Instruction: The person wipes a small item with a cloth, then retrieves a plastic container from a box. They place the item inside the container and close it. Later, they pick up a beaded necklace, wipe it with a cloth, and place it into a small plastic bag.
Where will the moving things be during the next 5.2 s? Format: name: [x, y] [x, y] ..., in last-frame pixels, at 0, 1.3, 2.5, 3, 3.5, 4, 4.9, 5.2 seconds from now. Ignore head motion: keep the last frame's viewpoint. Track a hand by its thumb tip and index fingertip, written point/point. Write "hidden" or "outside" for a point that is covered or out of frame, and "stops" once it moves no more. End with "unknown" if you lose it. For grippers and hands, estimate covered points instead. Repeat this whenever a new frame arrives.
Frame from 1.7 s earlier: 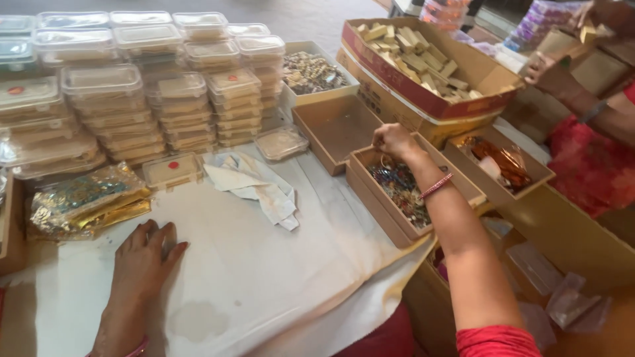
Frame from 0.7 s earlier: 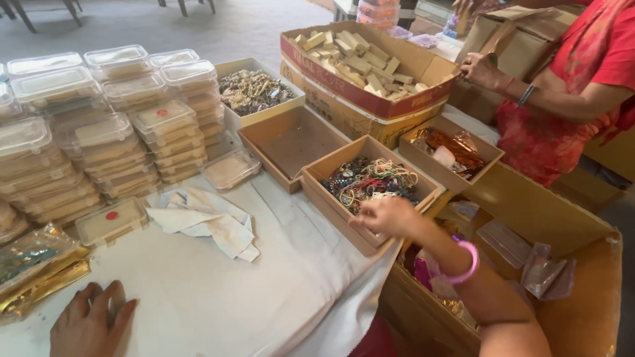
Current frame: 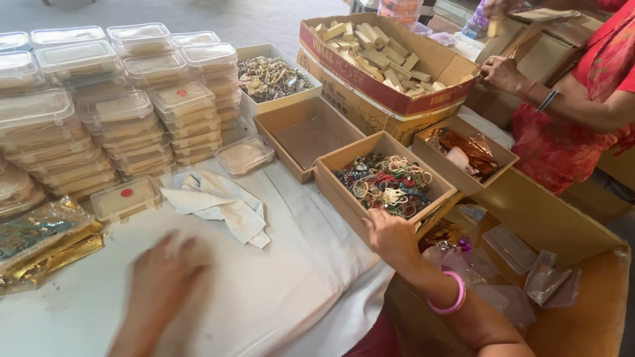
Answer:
blue beaded necklace bunch: [359, 171] [359, 171] [354, 179] [377, 163] [379, 164] [351, 125] [405, 164] [408, 168]
left hand: [202, 269]/[192, 247] [171, 244]/[157, 239] [171, 243]/[158, 238] [172, 244]/[159, 239] [173, 244]/[161, 241] [178, 244]/[168, 242] [177, 243]/[167, 238] [174, 241]/[164, 237]
right hand: [366, 218]/[373, 214] [365, 199]/[366, 189] [351, 187]/[348, 177] [380, 146]/[381, 144] [387, 157]/[393, 152] [360, 96]/[363, 92] [419, 137]/[420, 126] [373, 195]/[363, 178]

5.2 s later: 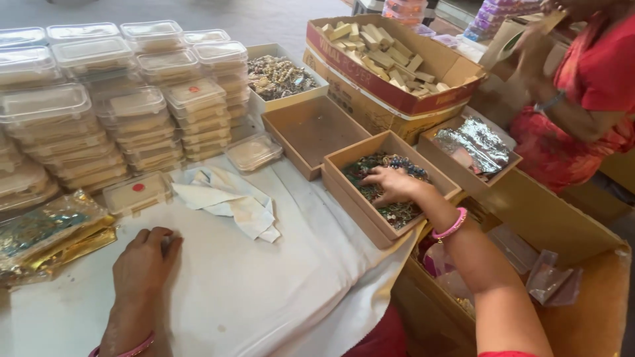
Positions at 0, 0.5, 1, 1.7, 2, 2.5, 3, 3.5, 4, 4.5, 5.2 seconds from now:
white wiping cloth: [228, 200] [228, 200] [228, 200] [228, 200] [228, 200] [228, 200] [228, 200] [215, 197] [232, 193] [201, 255] [182, 249]
dark green beaded necklace: hidden hidden [383, 176] [374, 180] [371, 182] [405, 89] [193, 265] [187, 261] [189, 260] hidden hidden
light green beaded necklace: hidden hidden hidden hidden hidden [411, 115] [185, 256] [184, 254] [198, 255] hidden hidden
left hand: [178, 240]/[168, 235] [178, 242]/[168, 236] [178, 242]/[168, 237] [176, 241]/[166, 236] [176, 241]/[166, 235] [180, 240]/[171, 237] [131, 235]/[126, 235] [162, 254]/[138, 246] [144, 257]/[142, 252] [144, 258]/[138, 253] [122, 248]/[104, 244]
right hand: [376, 196]/[366, 179] [389, 176]/[387, 171] [399, 152]/[388, 152] [381, 190]/[382, 188] [385, 181]/[386, 179] [407, 53]/[405, 53] [187, 180]/[187, 160] [204, 225]/[206, 213] [240, 187]/[235, 177] [229, 243]/[207, 255] [213, 256]/[186, 261]

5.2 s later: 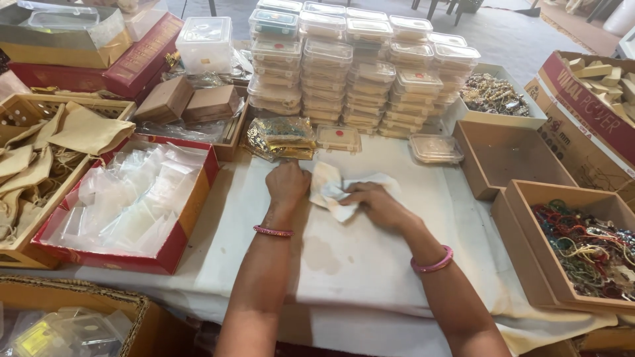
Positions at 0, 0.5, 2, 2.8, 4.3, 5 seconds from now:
white wiping cloth: [342, 191] [362, 155] [355, 169] [386, 168] [364, 151] [362, 181]
dark green beaded necklace: hidden [348, 184] [328, 183] [346, 187] [355, 186] [348, 197]
left hand: [303, 172]/[294, 164] [320, 180]/[320, 175] [322, 178]/[323, 169] [327, 184]/[324, 177] [340, 179]/[339, 172] [350, 183]/[352, 173]
right hand: [360, 210]/[341, 202] [382, 184]/[370, 167] [354, 193]/[356, 173] [371, 175]/[377, 164] [380, 172]/[378, 163] [363, 185]/[362, 176]

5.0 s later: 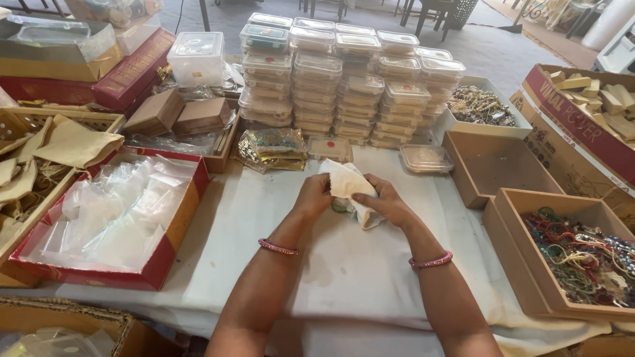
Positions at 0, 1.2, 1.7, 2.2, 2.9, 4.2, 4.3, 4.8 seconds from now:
white wiping cloth: [352, 190] [336, 190] [406, 184] [399, 197] [399, 197] [341, 195] [353, 196] [340, 187]
dark green beaded necklace: [339, 206] [309, 186] [344, 190] [336, 198] [405, 188] [452, 202] stops
light green beaded necklace: hidden hidden [344, 184] [340, 187] [343, 194] [319, 193] [321, 199] [330, 196]
left hand: [341, 193]/[343, 183] [301, 174]/[300, 173] [305, 175]/[305, 172] [323, 170]/[331, 165] [306, 182]/[304, 178] [300, 190]/[298, 187] [292, 185]/[291, 186] [314, 195]/[315, 189]
right hand: [354, 194]/[353, 186] [339, 207]/[342, 187] [395, 184]/[397, 163] [360, 186]/[354, 185] [436, 155]/[439, 155] [360, 211]/[342, 204] [374, 207]/[358, 203] [345, 206]/[331, 189]

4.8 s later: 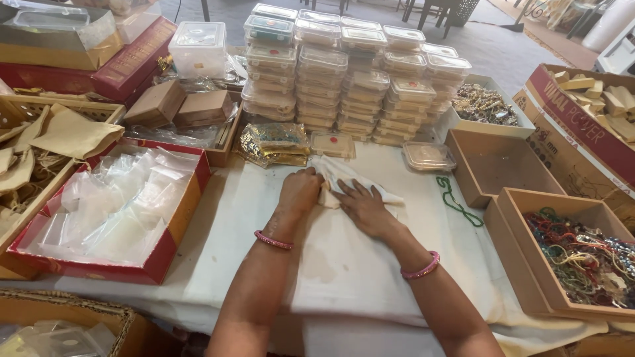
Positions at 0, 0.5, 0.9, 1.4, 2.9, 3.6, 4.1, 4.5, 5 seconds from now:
white wiping cloth: [345, 183] [373, 174] [362, 182] [371, 173] [389, 176] [382, 175] [345, 188] [386, 183] [362, 197]
light green beaded necklace: [331, 192] [340, 189] [329, 186] [334, 184] [341, 182] [336, 183] [339, 185] [341, 186] [322, 186]
left hand: [315, 190]/[317, 184] [306, 183]/[302, 173] [298, 180]/[298, 174] [305, 182]/[295, 165] [306, 182]/[302, 175] [307, 180]/[303, 175] [309, 181]/[309, 178] [305, 183]/[302, 175] [301, 182]/[299, 174]
right hand: [346, 202]/[333, 184] [382, 190]/[366, 172] [368, 196]/[355, 186] [373, 183]/[368, 169] [385, 184]/[383, 169] [371, 184]/[375, 170] [347, 194]/[327, 181] [382, 187]/[377, 178] [375, 190]/[364, 188]

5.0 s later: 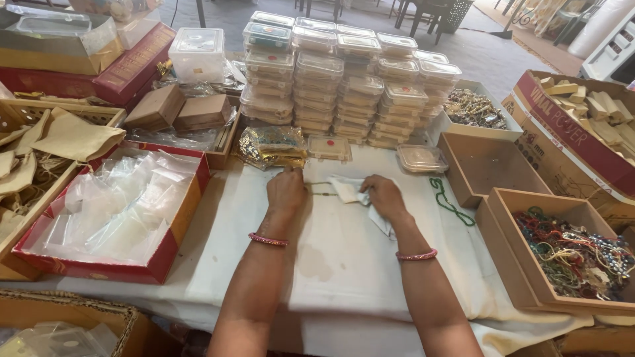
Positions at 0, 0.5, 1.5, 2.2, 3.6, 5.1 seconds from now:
white wiping cloth: [362, 195] [352, 187] [396, 197] [376, 175] [356, 183] [328, 171]
light green beaded necklace: [322, 188] [334, 189] [357, 190] [354, 195] [332, 192] [367, 184]
left hand: [301, 184]/[300, 176] [315, 185]/[313, 183] [328, 196]/[335, 192] [331, 202]/[331, 201] [307, 185]/[302, 181] [323, 190]/[322, 182]
right hand: [373, 191]/[363, 190] [328, 202]/[326, 187] [387, 190]/[384, 189] [377, 187]/[372, 183] [368, 177]/[367, 169] [341, 190]/[336, 167]

